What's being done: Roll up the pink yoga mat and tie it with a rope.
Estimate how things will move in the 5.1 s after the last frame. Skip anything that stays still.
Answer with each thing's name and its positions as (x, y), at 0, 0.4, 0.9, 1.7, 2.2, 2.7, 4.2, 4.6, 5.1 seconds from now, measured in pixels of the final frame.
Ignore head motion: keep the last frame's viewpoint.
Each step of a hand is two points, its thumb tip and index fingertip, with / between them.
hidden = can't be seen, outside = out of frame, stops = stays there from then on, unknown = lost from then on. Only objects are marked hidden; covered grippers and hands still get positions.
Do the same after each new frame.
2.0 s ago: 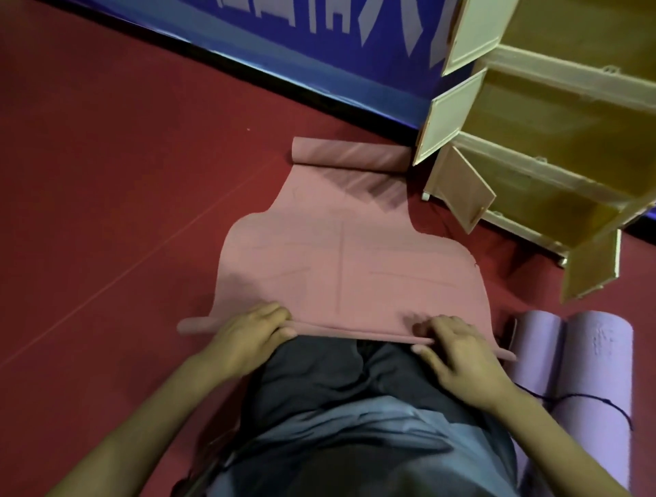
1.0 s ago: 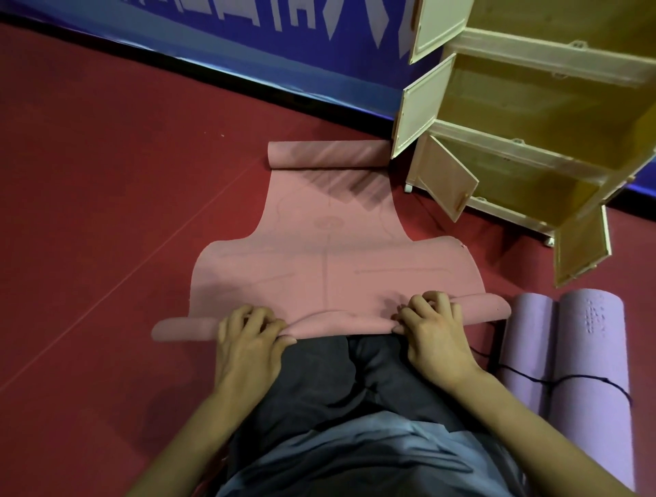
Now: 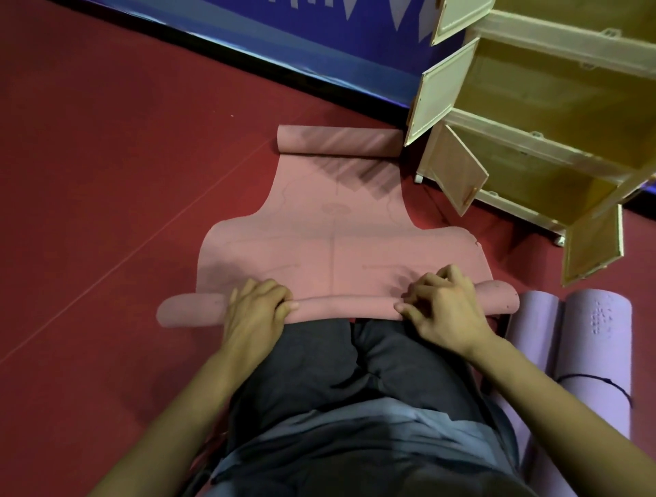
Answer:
pink yoga mat: (336, 254) (338, 249) (340, 240) (338, 247) (343, 246) (345, 240) (345, 224) (346, 223) (347, 245)
left hand: (293, 300)/(285, 308) (300, 304)/(290, 300) (301, 269)/(277, 285) (298, 282)/(295, 288) (316, 315)/(298, 291) (310, 262)/(301, 272) (319, 248)/(307, 254) (322, 240)/(299, 257) (318, 273)/(301, 279)
right hand: (397, 306)/(412, 305) (398, 310)/(410, 302) (401, 265)/(412, 269) (394, 309)/(414, 300) (390, 302)/(413, 294) (395, 265)/(407, 268) (393, 258)/(405, 266) (394, 250)/(407, 264) (407, 284)/(418, 288)

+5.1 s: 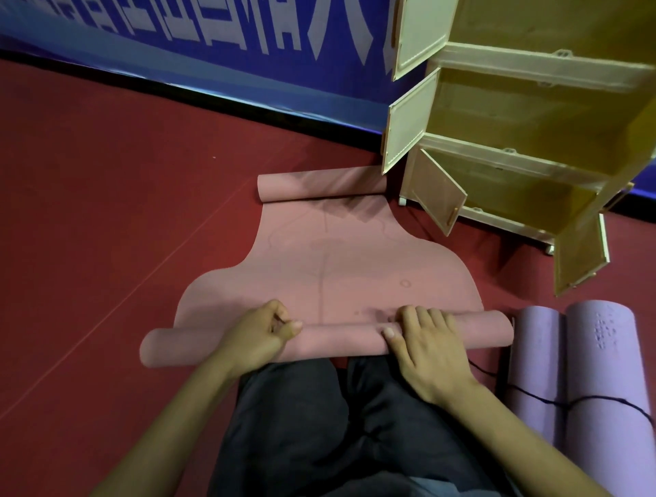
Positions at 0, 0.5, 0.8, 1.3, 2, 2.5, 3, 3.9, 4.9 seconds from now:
pink yoga mat: (326, 289) (326, 283) (326, 283) (325, 268) (327, 262) (329, 249) (331, 248) (333, 284) (333, 271)
left hand: (297, 323)/(282, 330) (308, 317)/(300, 316) (310, 329)/(292, 317) (318, 294)/(297, 306) (319, 307)/(294, 291) (319, 272)/(297, 281) (318, 250)/(292, 277) (320, 296)/(311, 308) (326, 270)/(316, 284)
right hand: (392, 326)/(406, 327) (388, 294)/(398, 301) (381, 289)/(393, 301) (376, 302)/(391, 297) (364, 283)/(384, 286) (361, 255)/(380, 266) (361, 246)/(382, 266) (372, 290)/(389, 304) (357, 302)/(378, 290)

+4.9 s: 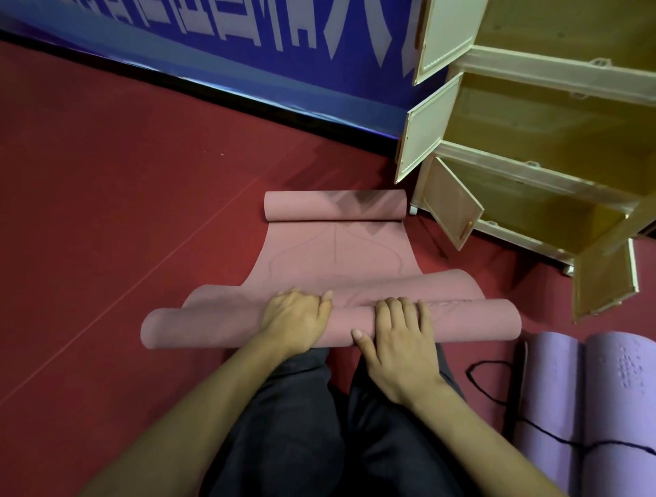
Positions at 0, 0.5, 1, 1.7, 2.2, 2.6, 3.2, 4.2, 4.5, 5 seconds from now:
pink yoga mat: (336, 292) (333, 282) (335, 274) (337, 308) (338, 311) (339, 309) (338, 298) (339, 276) stops
left hand: (329, 291)/(318, 304) (320, 300)/(308, 301) (325, 281)/(307, 303) (326, 315)/(308, 329) (328, 309)/(321, 326) (337, 294)/(323, 301) (329, 323)/(313, 308) (338, 266)/(320, 286) (333, 263)/(313, 283) (337, 270)/(313, 286)
right hand: (361, 329)/(385, 315) (354, 296)/(374, 299) (358, 286)/(377, 295) (368, 326)/(387, 350) (365, 348)/(384, 333) (357, 327)/(380, 327) (354, 298)/(370, 300) (358, 283)/(373, 296) (355, 273)/(366, 276) (352, 275)/(371, 286)

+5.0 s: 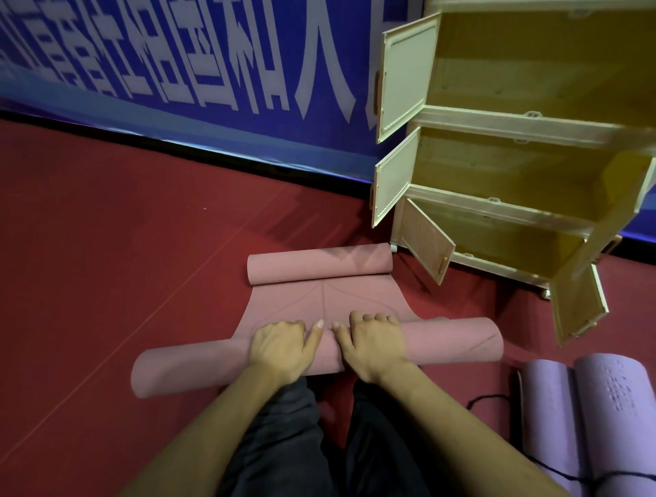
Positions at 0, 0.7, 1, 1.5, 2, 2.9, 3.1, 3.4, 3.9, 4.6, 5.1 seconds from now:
pink yoga mat: (323, 326) (328, 373) (330, 373) (330, 360) (325, 352) (326, 333) (324, 330) (322, 325) (326, 337) (330, 364) (328, 354)
left hand: (320, 322)/(299, 339) (328, 375)/(300, 394) (329, 375)/(305, 392) (326, 349)/(315, 364) (330, 366)/(305, 374) (327, 312)/(310, 331) (312, 325)/(300, 331) (308, 328)/(284, 336) (319, 321)/(293, 349) (322, 354)/(296, 387) (318, 340)/(311, 352)
right hand: (336, 326)/(356, 334) (351, 388)/(355, 373) (358, 383)/(379, 402) (351, 364)/(372, 376) (342, 337)/(362, 348) (333, 346)/(351, 342) (328, 332)/(347, 331) (323, 325)/(343, 322) (331, 323)/(353, 332) (340, 367)/(368, 382) (344, 366)/(360, 354)

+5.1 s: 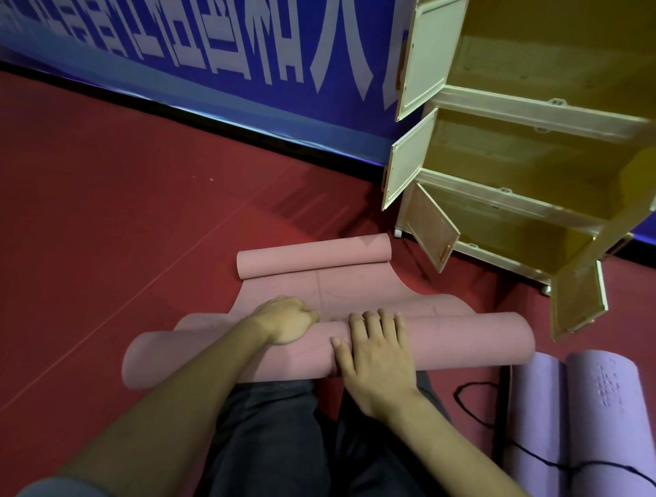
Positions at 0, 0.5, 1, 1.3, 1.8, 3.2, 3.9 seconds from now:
pink yoga mat: (326, 326) (322, 320) (325, 315) (327, 303) (328, 321) (327, 324) (328, 313)
left hand: (317, 312)/(309, 323) (304, 305)/(284, 335) (320, 308)/(291, 321) (322, 285)/(296, 308) (320, 306)/(292, 327) (325, 319)/(295, 331) (321, 288)/(296, 311)
right hand: (341, 337)/(357, 328) (335, 311)/(352, 310) (337, 300)/(356, 304) (339, 286)/(355, 300) (339, 302)/(360, 313) (337, 312)/(349, 312) (343, 298)/(356, 314)

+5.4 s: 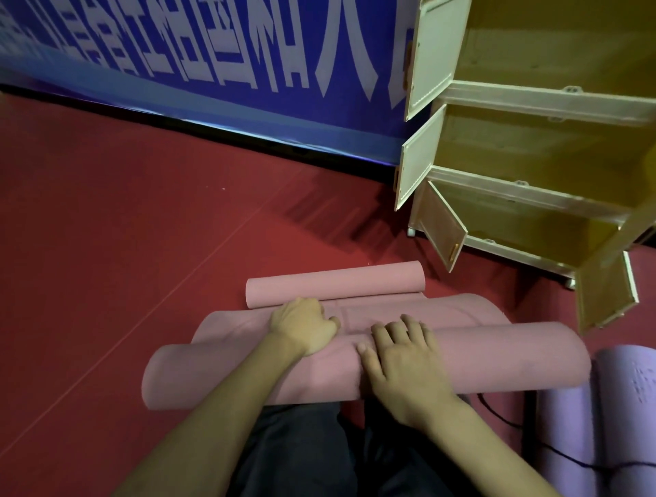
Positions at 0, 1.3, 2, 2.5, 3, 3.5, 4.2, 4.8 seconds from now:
pink yoga mat: (354, 346) (353, 320) (357, 356) (354, 338) (341, 331) (343, 327) (349, 319) (359, 360)
left hand: (333, 319)/(315, 332) (343, 289)/(320, 308) (350, 329)/(329, 346) (339, 298)/(325, 309) (325, 295)/(299, 317) (338, 307)/(313, 309) (339, 284)/(319, 292) (346, 328)/(327, 343)
right hand: (365, 345)/(379, 342) (353, 293)/(376, 306) (358, 326)/(375, 341) (351, 354)/(375, 330) (340, 317)/(360, 308) (356, 306)/(363, 306) (358, 280)/(372, 295) (359, 321)/(373, 331)

